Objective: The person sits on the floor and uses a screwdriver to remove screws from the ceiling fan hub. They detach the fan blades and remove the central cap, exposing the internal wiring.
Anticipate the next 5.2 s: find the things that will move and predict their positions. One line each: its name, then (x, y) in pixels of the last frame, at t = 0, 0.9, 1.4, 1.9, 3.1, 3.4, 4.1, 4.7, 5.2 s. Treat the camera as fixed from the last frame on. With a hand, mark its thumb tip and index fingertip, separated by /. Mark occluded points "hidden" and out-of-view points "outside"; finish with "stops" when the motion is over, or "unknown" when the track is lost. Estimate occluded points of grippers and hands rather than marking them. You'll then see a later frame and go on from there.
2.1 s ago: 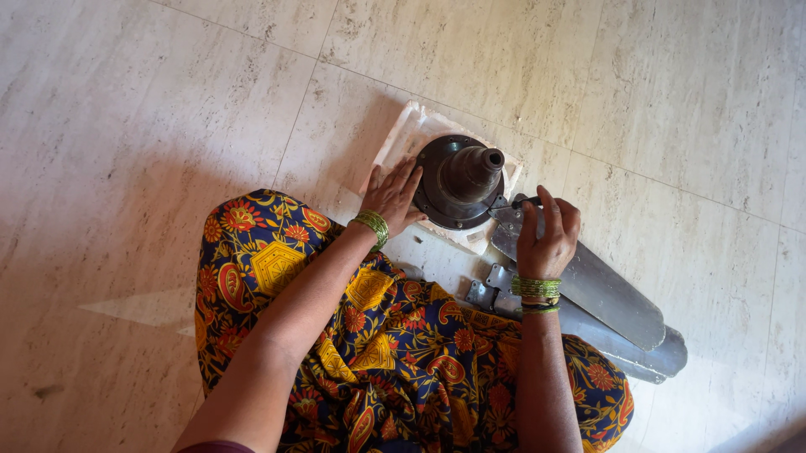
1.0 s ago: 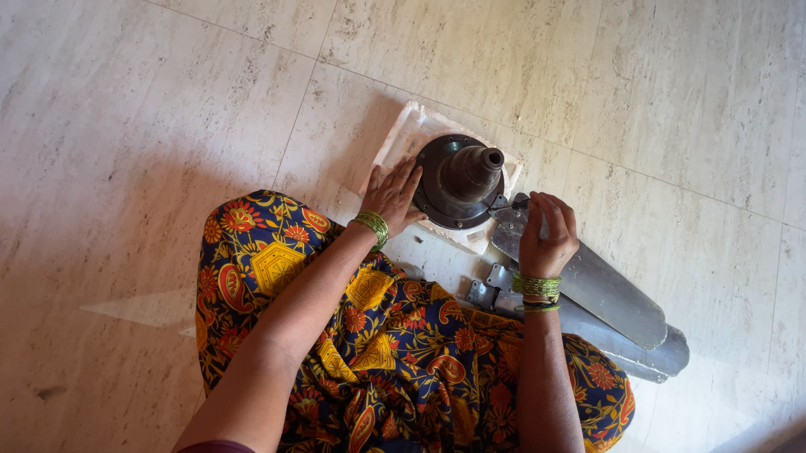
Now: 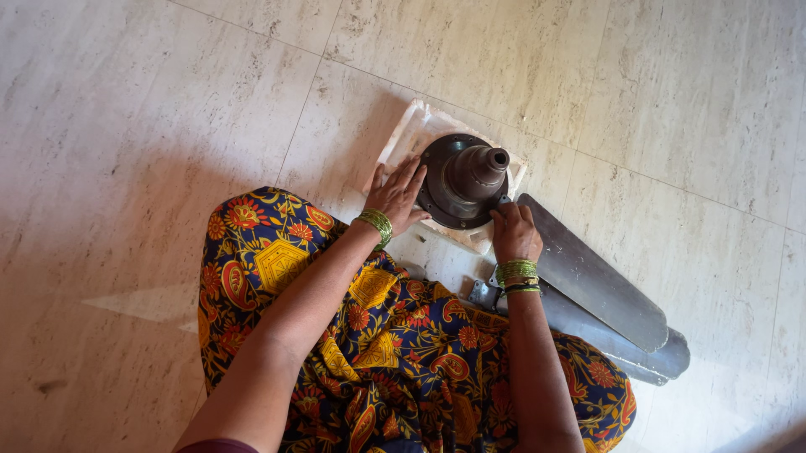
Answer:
dark brown conical fan cap: (477, 172) (477, 172) (477, 172) (477, 172) (479, 169) (447, 151) (363, 170) (377, 177) (405, 188)
dark fan blade: (589, 277) (589, 277) (590, 282) (610, 306) (615, 319) stops
left hand: (428, 216)/(422, 165) (429, 216)/(422, 164) (430, 215)/(424, 164) (429, 216)/(423, 165) (498, 190)/(478, 141) (450, 162)/(434, 138) (339, 166)/(353, 163) (351, 171)/(361, 169) (392, 180)/(388, 177)
right hand: (493, 210)/(502, 210) (425, 243)/(423, 235) (507, 220)/(516, 195) (512, 250)/(520, 219) (486, 255)/(491, 238) (491, 251)/(493, 237) (516, 234)/(524, 221) (506, 232)/(516, 216) (456, 238)/(464, 211)

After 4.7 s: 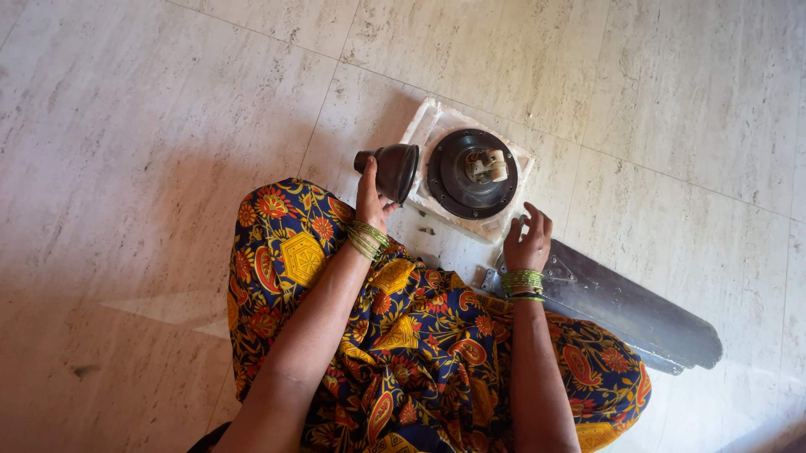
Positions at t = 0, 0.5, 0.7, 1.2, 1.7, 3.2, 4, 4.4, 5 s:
dark brown conical fan cap: (392, 171) (420, 179) (423, 183) (421, 183) (413, 178) (420, 184) (442, 193) (462, 224) (456, 220)
small grey cleaning rag: (426, 260) (426, 260) (426, 260) (426, 260) (426, 260) (426, 279) (507, 229) (479, 229) (455, 227)
left hand: (369, 164)/(376, 164) (409, 171)/(404, 170) (414, 173)/(409, 174) (406, 171)/(406, 171) (395, 169)/(399, 162) (399, 175)/(412, 169) (417, 179)/(432, 182) (436, 199)/(456, 206) (429, 201)/(454, 204)
right hand: (517, 221)/(526, 205) (469, 226)/(477, 200) (460, 227)/(466, 197) (456, 227)/(465, 196) (460, 235)/(482, 222) (422, 281)/(427, 269) (510, 235)/(502, 221) (489, 225)/(492, 214) (439, 251)/(439, 225)

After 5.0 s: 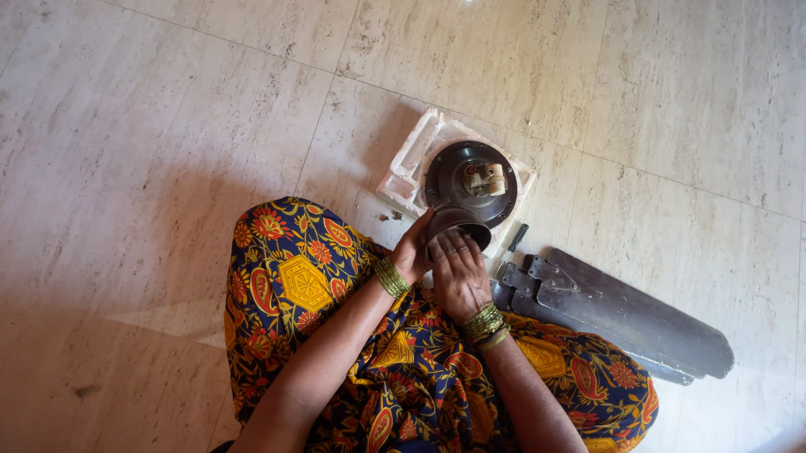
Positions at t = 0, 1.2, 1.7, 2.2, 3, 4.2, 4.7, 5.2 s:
dark brown conical fan cap: (456, 232) (462, 236) (461, 237) (462, 246) (448, 229) (454, 257) (451, 259) (456, 268)
left hand: (428, 213)/(453, 215) (444, 229)/(459, 241) (445, 225)/(466, 230) (448, 226)/(470, 232) (401, 204)/(450, 211) (453, 237)/(459, 245) (455, 241)/(456, 245) (429, 305)/(472, 257)
right hand: (437, 265)/(438, 239) (444, 259)/(446, 246) (442, 260)/(443, 247) (427, 272)/(441, 246) (444, 257)/(447, 242) (439, 284)/(469, 229) (434, 284)/(468, 226) (442, 282)/(448, 259)

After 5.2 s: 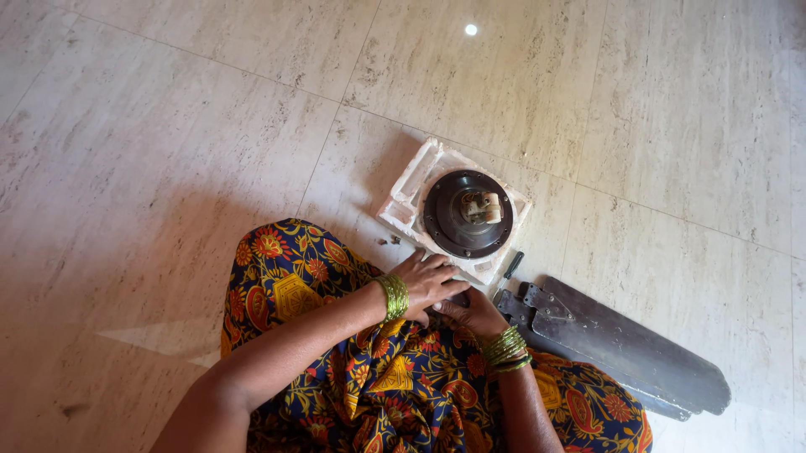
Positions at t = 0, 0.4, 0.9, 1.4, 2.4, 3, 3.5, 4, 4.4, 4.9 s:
dark brown conical fan cap: (451, 292) (410, 180) (362, 154) (359, 160) stops
small grey cleaning rag: hidden (458, 293) (452, 300) (489, 278) hidden (452, 232) (482, 239) (508, 194) (458, 179) (508, 213)
left hand: (423, 329)/(466, 281) (422, 207)/(409, 164) (378, 162)/(348, 134) (388, 176)/(365, 157) (423, 206)/(426, 180) stops
right hand: (437, 306)/(443, 283) (456, 284)/(454, 276) (446, 281)/(448, 281) (473, 270)/(484, 269) (451, 259)/(441, 224) (452, 247)/(442, 234) (484, 249)/(489, 235) (513, 193)/(502, 182) (469, 181)/(451, 177) (504, 228)/(510, 208)

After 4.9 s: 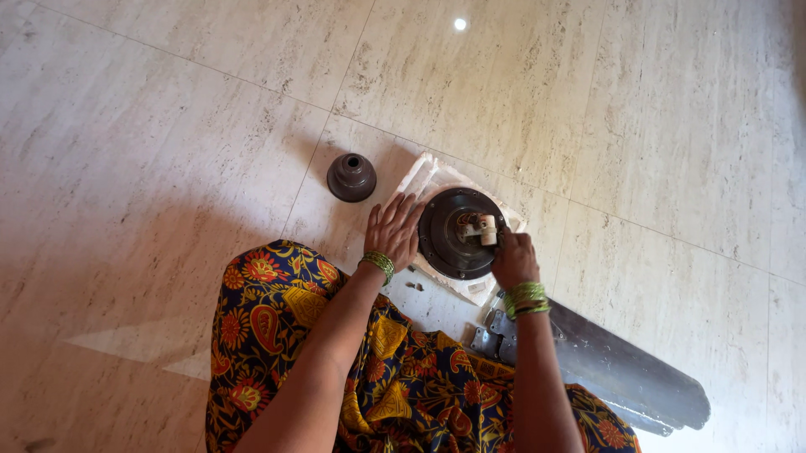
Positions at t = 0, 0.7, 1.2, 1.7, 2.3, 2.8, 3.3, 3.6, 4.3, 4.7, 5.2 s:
small grey cleaning rag: (502, 234) (482, 275) (484, 268) (481, 268) (488, 264) (485, 266) (486, 253) (485, 257) (478, 253) (458, 225) (434, 257)
left hand: (413, 231)/(420, 202) (409, 320)/(401, 309) (388, 375)/(385, 371) (415, 407)/(408, 405) (416, 430)/(433, 404) (395, 373)/(398, 369) (398, 335)/(410, 330) (390, 246)/(377, 219) (387, 241)/(366, 220) (391, 244)/(369, 220) (369, 259)/(356, 246)
right hand: (499, 249)/(505, 228) (445, 289)/(483, 268) (446, 287)/(488, 257) (444, 291)/(487, 258) (450, 286)/(489, 258) (465, 279)/(488, 259) (460, 278)/(484, 247) (451, 280)/(479, 251) (466, 261)/(473, 250) (451, 243)/(445, 229) (430, 301)/(437, 292)

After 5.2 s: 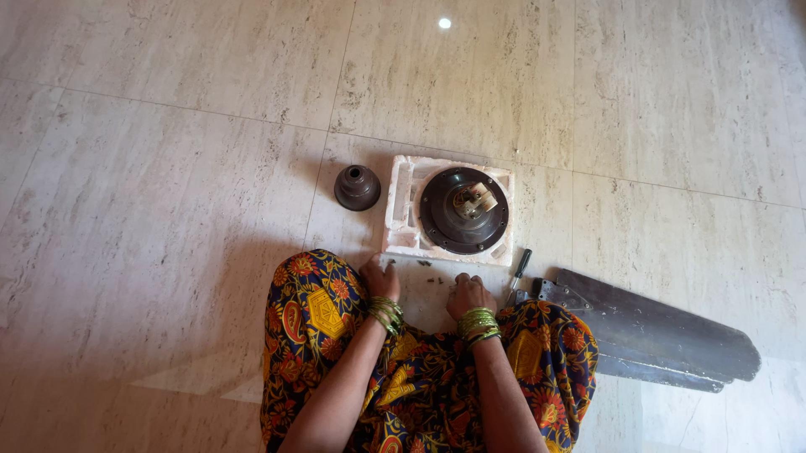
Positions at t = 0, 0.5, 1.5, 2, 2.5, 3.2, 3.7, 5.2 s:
dark fan blade: (652, 327) (652, 327) (652, 327) (652, 327) (650, 318) (646, 265) (654, 266) (654, 311)
dark fan blade: hidden hidden hidden hidden hidden (611, 293) (625, 279) (625, 279)
dark fan blade: (644, 372) (644, 372) (644, 372) (644, 372) (645, 359) (588, 305) (620, 311) (620, 311)
small grey cleaning rag: (449, 247) (437, 274) (457, 294) (458, 300) stops
left hand: (390, 260)/(376, 250) (423, 279)/(423, 257) (415, 283)/(414, 265) (421, 284)/(419, 267) (431, 289)/(436, 277) (427, 286)/(430, 278) (424, 286)/(426, 279) (500, 281)/(514, 269)
right hand: (454, 290)/(459, 281) (436, 278)/(446, 266) (451, 295)/(474, 274) (635, 368)/(665, 393) (602, 331)/(612, 346) (597, 286)/(610, 283) (537, 226)/(549, 200) (588, 334)/(564, 315)

